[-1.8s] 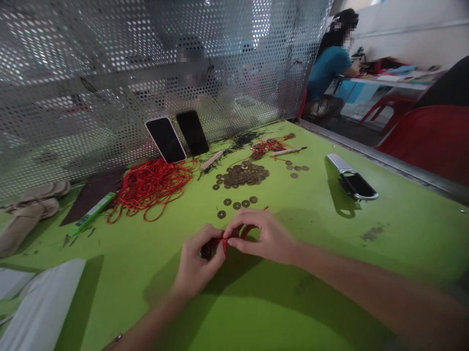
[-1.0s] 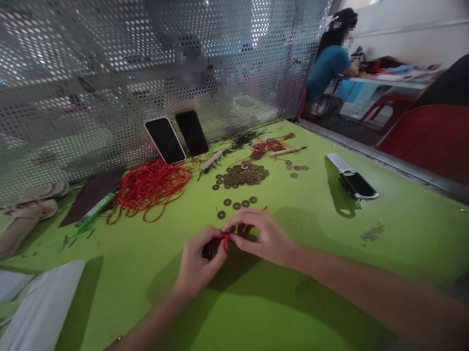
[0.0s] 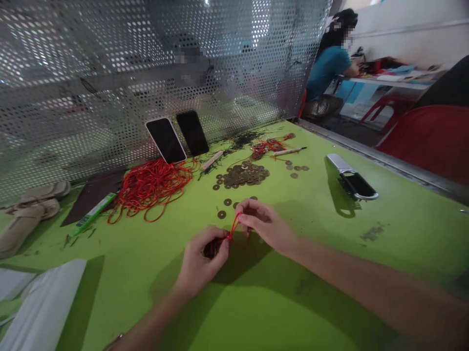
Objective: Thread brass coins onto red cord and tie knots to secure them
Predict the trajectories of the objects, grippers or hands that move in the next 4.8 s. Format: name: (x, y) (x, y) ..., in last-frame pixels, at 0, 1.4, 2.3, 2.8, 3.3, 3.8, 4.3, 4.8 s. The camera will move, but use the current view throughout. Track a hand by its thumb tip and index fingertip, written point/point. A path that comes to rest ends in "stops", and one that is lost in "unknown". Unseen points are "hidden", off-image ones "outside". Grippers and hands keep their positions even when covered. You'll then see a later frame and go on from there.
red cord with threaded brass coins: (229, 236) (213, 221) (213, 219) (215, 221) (213, 220) (223, 231) (230, 234) (230, 230)
left hand: (227, 241)/(229, 243) (212, 224)/(215, 222) (211, 221)/(215, 219) (209, 221)/(214, 223) (212, 225)/(214, 222) (227, 237)/(228, 232) (232, 242)/(235, 233) (224, 236)/(225, 226)
right hand: (236, 218)/(238, 218) (233, 241)/(245, 248) (239, 242)/(252, 245) (239, 244)/(251, 247) (253, 188)/(254, 198) (240, 214)/(229, 210) (236, 234)/(233, 232) (238, 227)/(237, 228)

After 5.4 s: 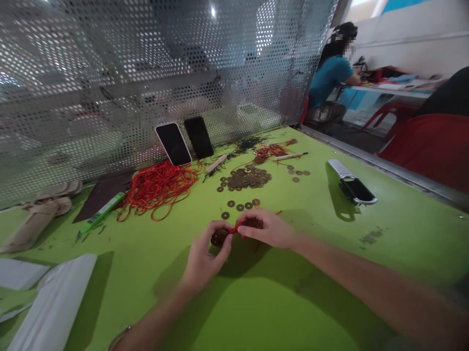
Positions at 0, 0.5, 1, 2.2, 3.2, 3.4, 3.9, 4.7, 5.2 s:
left hand: (230, 237)/(232, 230) (229, 236)/(229, 225) (229, 240)/(234, 232) (229, 238)/(232, 230) (227, 236)/(227, 227) (232, 235)/(234, 229) (233, 240)/(236, 243) (229, 234)/(231, 232) (231, 240)/(233, 237)
right hand: (237, 231)/(236, 232) (238, 233)/(235, 231) (236, 232)/(232, 231) (238, 233)/(240, 223) (238, 232)/(237, 222) (237, 235)/(231, 227) (238, 228)/(233, 226) (235, 254)/(236, 255) (236, 240)/(239, 247)

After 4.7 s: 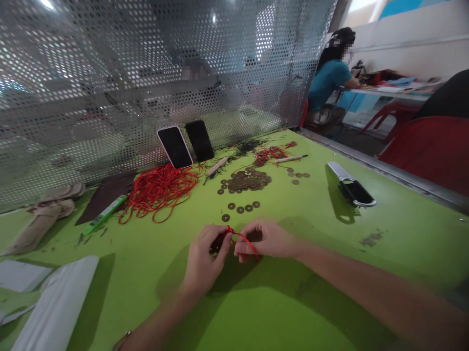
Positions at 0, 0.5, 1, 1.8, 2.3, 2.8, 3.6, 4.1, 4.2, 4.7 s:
red cord with threaded brass coins: (230, 230) (232, 235) (230, 235) (229, 244) (231, 240) (236, 243) (242, 248) (224, 227) (224, 226) (214, 219)
left hand: (230, 236)/(232, 234) (231, 243)/(234, 239) (228, 241)/(231, 239) (229, 242)/(234, 241) (231, 242)/(234, 243) (233, 245)/(236, 245) (240, 251)/(243, 253) (226, 234)/(229, 232) (225, 232)/(228, 229) (215, 223)/(217, 224)
right hand: (235, 256)/(236, 257) (236, 242)/(239, 249) (243, 219)/(239, 218) (237, 245)/(230, 242) (239, 237)/(231, 234) (245, 243)/(242, 241) (250, 207)/(252, 207) (238, 228)/(240, 213) (234, 236)/(237, 234) (238, 230)/(247, 247)

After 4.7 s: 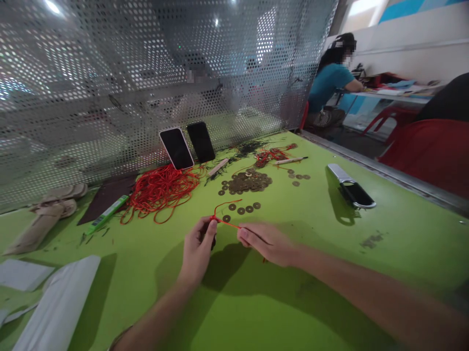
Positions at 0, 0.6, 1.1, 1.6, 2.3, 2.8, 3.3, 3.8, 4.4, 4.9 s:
red cord with threaded brass coins: (215, 219) (214, 220) (234, 233) (228, 228) (232, 231) (231, 229) (231, 232) (233, 232) (234, 239) (232, 237)
left hand: (216, 223)/(218, 225) (213, 222)/(217, 223) (233, 234)/(235, 244) (229, 232)/(231, 232) (235, 236)/(236, 232) (232, 235)/(231, 231) (234, 237)/(233, 236) (230, 236)/(233, 233) (230, 240)/(233, 235) (232, 238)/(233, 246)
right hand: (239, 231)/(247, 248) (251, 229)/(261, 243) (235, 223)/(234, 226) (234, 230)/(239, 240) (232, 233)/(233, 233) (239, 228)/(240, 230) (236, 234)/(236, 233) (239, 235)/(236, 233) (242, 236)/(237, 238) (242, 246)/(231, 236)

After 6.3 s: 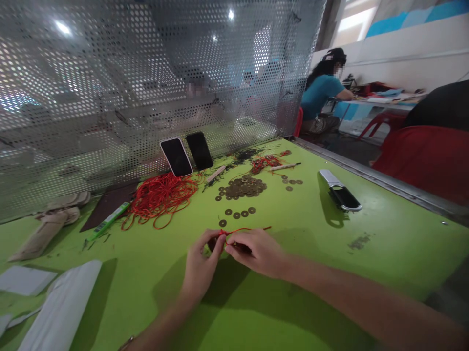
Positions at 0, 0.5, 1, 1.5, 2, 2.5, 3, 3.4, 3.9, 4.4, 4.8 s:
red cord with threaded brass coins: (223, 235) (226, 240) (227, 244) (229, 243) (225, 244) (226, 243) (225, 241) (228, 239) (235, 245) (234, 245) (221, 236)
left hand: (225, 237)/(227, 237) (229, 245)/(233, 244) (231, 250)/(233, 252) (227, 248)/(231, 251) (226, 244)/(232, 242) (227, 245)/(232, 242) (226, 243)/(231, 239) (228, 245)/(233, 244) (233, 248)/(236, 252) (236, 250)/(238, 250) (225, 240)/(228, 241)
right hand: (227, 249)/(230, 255) (230, 241)/(231, 248) (231, 240)/(230, 244) (231, 240)/(227, 237) (233, 245)/(225, 244) (232, 242)/(229, 241) (234, 242)/(228, 242) (233, 236)/(226, 230) (237, 219)/(237, 219) (243, 208)/(244, 204) (230, 238)/(231, 238)

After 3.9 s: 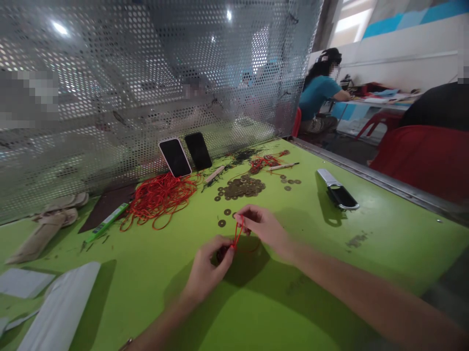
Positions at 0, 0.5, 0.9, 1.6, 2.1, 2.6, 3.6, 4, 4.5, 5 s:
red cord with threaded brass coins: (234, 245) (234, 245) (220, 236) (220, 236) (212, 229) (211, 228) (222, 236) (226, 238) stops
left hand: (233, 248)/(236, 251) (235, 249)/(237, 250) (224, 239)/(227, 241) (220, 237)/(225, 240) (212, 230)/(218, 232) (213, 230)/(216, 230) (221, 241)/(223, 236) (222, 246)/(223, 242) (221, 246)/(222, 240) (224, 246)/(223, 236)
right hand: (236, 219)/(236, 219) (242, 207)/(243, 204) (229, 238)/(230, 237) (228, 243)/(231, 250) (230, 242)/(235, 249) (230, 239)/(235, 246) (231, 232)/(232, 237) (229, 235)/(230, 240) (230, 237)/(230, 241) (230, 240)/(228, 238)

